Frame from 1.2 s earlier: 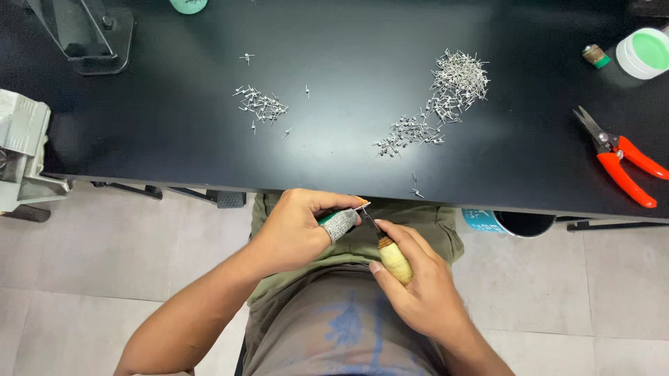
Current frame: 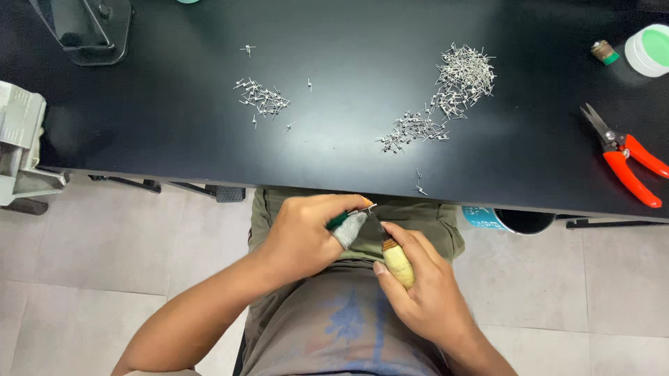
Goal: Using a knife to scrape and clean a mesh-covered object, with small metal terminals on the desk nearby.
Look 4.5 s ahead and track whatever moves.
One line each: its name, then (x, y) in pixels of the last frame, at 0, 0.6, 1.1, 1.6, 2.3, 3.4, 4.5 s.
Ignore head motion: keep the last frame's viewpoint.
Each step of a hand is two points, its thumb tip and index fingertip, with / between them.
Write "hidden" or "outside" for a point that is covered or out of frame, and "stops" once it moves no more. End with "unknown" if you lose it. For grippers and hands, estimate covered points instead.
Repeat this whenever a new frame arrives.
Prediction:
knife with pale yellow wrapped handle: (394, 255) (394, 256) (393, 260) (397, 260) (401, 262) (421, 248) (428, 273)
small metal terminal pin: (369, 208) (369, 209) (366, 206) (368, 207) (372, 213) hidden (343, 303)
left hand: (345, 221)/(366, 204) (364, 218)/(372, 211) (361, 214)/(368, 206) (362, 219)/(370, 211) (331, 238)/(358, 228) (347, 247)/(358, 236) (332, 302)/(316, 315)
right hand: (381, 266)/(384, 224) (379, 266)/(382, 226) (379, 271)/(382, 231) (381, 271)/(383, 228) (385, 271)/(384, 230) (414, 258)/(405, 229) (424, 292)/(401, 273)

